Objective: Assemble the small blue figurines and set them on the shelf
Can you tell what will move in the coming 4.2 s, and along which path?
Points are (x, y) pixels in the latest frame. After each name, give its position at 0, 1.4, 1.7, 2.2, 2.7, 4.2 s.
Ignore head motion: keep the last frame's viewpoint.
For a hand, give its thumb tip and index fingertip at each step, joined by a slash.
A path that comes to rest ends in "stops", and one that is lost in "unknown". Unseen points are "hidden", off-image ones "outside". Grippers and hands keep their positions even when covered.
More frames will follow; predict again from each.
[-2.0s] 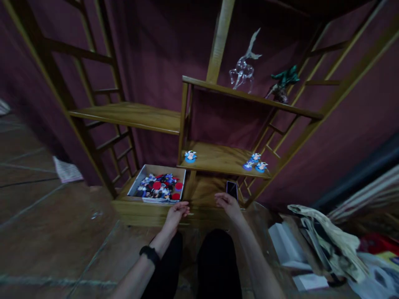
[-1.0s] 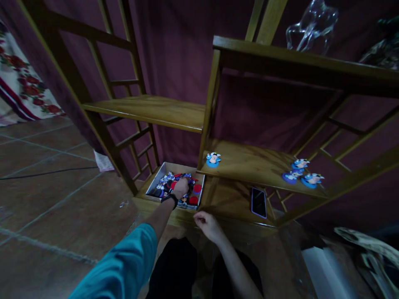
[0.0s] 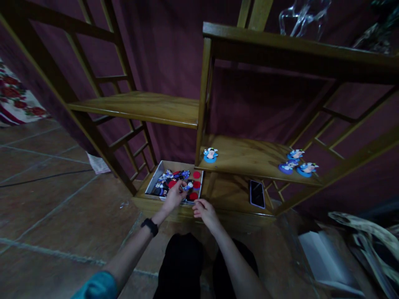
small white and blue figurine: (188, 187) (194, 203) (194, 203) (195, 204) (195, 204) (200, 199)
round purple figurine base: hidden hidden hidden hidden (195, 186) (191, 207)
right hand: (196, 201)/(194, 202) (193, 207)/(193, 202) (193, 207)/(193, 202) (193, 206)/(194, 202) (194, 206)/(194, 202) (197, 203)/(199, 196)

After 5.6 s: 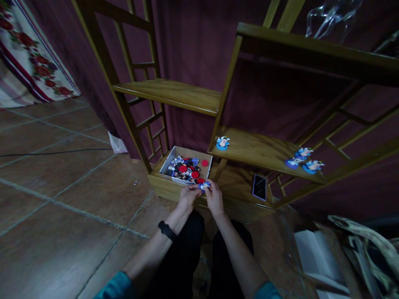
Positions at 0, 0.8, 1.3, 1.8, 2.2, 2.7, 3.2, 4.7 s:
small white and blue figurine: (206, 184) (209, 188) (212, 191) (214, 190) (214, 190) (214, 191) (213, 191) (217, 194)
round purple figurine base: (203, 187) (208, 193) (210, 195) (212, 196) (213, 198) (213, 199) (212, 199) (215, 202)
left hand: (203, 191)/(202, 188) (206, 194)/(204, 191) (209, 196)/(206, 193) (212, 194)/(210, 192) (212, 194)/(211, 194) (213, 195)/(211, 192) (212, 196)/(211, 193) (213, 197)/(214, 197)
right hand: (206, 188)/(205, 180) (213, 194)/(213, 186) (211, 196)/(210, 194) (214, 194)/(213, 192) (215, 194)/(216, 194) (215, 196)/(216, 194) (214, 197)/(215, 195) (220, 204)/(220, 201)

